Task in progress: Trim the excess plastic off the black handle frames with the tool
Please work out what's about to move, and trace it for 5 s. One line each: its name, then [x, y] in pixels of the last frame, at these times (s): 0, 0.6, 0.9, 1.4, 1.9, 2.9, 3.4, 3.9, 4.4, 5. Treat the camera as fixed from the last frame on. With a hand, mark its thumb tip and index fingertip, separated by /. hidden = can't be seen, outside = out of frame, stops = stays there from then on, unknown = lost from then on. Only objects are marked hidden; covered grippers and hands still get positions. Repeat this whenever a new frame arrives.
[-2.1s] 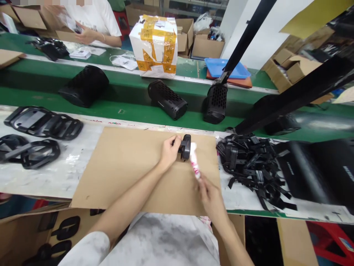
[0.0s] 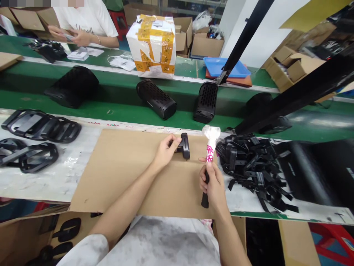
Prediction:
hammer with white and pink wrapped head: [209, 159] [196, 171] [195, 169] [202, 165] [199, 165] [218, 188] stops
black plastic handle frame: [184, 146] [184, 146] [184, 147] [184, 146] [175, 145] [183, 149] [187, 155] [189, 154] [192, 149] [187, 142]
left hand: [181, 138]/[175, 146] [186, 140]/[178, 151] [184, 140]/[177, 150] [184, 139]/[180, 149] [165, 128]/[160, 143] [176, 144]/[177, 135] [180, 150]/[181, 140] [179, 152]/[180, 153] [174, 133]/[182, 140] [176, 137]/[176, 137]
right hand: [207, 162]/[200, 162] [202, 177]/[198, 185] [203, 172]/[198, 179] [204, 170]/[199, 176] [205, 168]/[202, 161] [189, 142]/[188, 133] [191, 141]/[189, 134] [193, 141]/[189, 138] [193, 137]/[191, 134] [181, 143]/[193, 129]

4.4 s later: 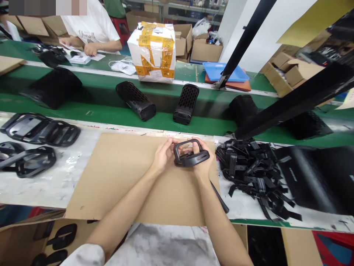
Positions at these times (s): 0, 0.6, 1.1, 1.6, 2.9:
black plastic handle frame: [191, 154] [186, 147] [185, 161] [187, 160] [181, 142]
left hand: [172, 138]/[181, 145] [175, 142]/[175, 142] [180, 147]/[178, 155] [179, 145]/[178, 157] [167, 139]/[171, 142]
right hand: [193, 141]/[191, 138] [180, 147]/[192, 133] [186, 147]/[185, 140] [186, 145]/[185, 143] [174, 151]/[173, 154]

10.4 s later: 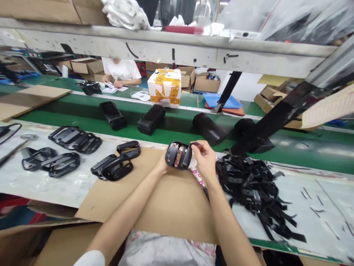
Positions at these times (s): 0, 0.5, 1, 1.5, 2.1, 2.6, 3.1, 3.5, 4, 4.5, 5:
black plastic handle frame: [178, 156] [179, 158] [179, 160] [181, 160] [182, 160] [183, 156] [185, 156] [185, 157] [178, 157] [188, 155] [194, 153]
thin black strip: [189, 154] [184, 159] [185, 162] [186, 162] hidden hidden hidden hidden hidden hidden hidden
left hand: [179, 148]/[182, 152] [180, 152]/[181, 152] [181, 153]/[181, 153] [182, 153]/[180, 153] [179, 151]/[178, 153] [173, 148]/[174, 152] [170, 150]/[169, 153] [171, 149]/[170, 154] [168, 148]/[166, 152] [179, 146]/[178, 157] [183, 152]/[186, 159]
right hand: [193, 146]/[191, 145] [190, 153]/[188, 151] [189, 153]/[188, 152] [189, 153]/[188, 154] [186, 153]/[186, 151] [171, 166]/[182, 144] [176, 161]/[184, 144] [175, 162]/[184, 144] [167, 167]/[179, 145] [183, 159]/[187, 144] [197, 154]/[201, 143]

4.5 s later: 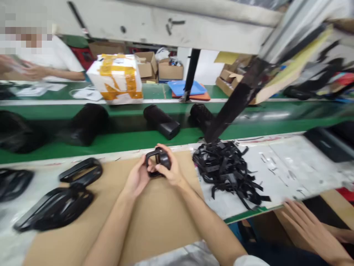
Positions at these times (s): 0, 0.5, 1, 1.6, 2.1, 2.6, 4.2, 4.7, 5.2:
hammer with white and pink wrapped head: hidden hidden hidden hidden [181, 178] [170, 189] [163, 174] [188, 169] [181, 185]
black plastic handle frame: [158, 163] [168, 157] [167, 157] [139, 157] [144, 162] [154, 167] hidden [164, 168] [153, 164]
left hand: [147, 152]/[149, 165] [154, 158]/[160, 164] [152, 157]/[157, 166] [127, 148]/[124, 159] [136, 152]/[131, 164] [150, 157]/[149, 169] unknown
right hand: [154, 167]/[157, 146] [171, 155]/[173, 141] [167, 155]/[169, 139] [151, 165]/[154, 148] [181, 184]/[179, 179] [166, 186]/[167, 180] [161, 185]/[164, 183] [167, 165]/[169, 171] [179, 181]/[176, 183]

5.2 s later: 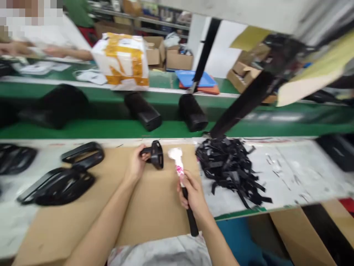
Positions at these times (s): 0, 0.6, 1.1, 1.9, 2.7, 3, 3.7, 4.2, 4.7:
hammer with white and pink wrapped head: [181, 177] [180, 172] hidden hidden [187, 193] stops
black plastic handle frame: [154, 154] [160, 158] [158, 158] [145, 161] [158, 164] [155, 169] [161, 163] [156, 160] [161, 163]
left hand: [146, 144]/[143, 154] [152, 148]/[153, 159] [151, 147]/[152, 158] [127, 151]/[134, 154] [147, 152]/[153, 149] [149, 146]/[152, 162] [147, 148]/[151, 151] [148, 150]/[148, 153] [155, 152]/[154, 162]

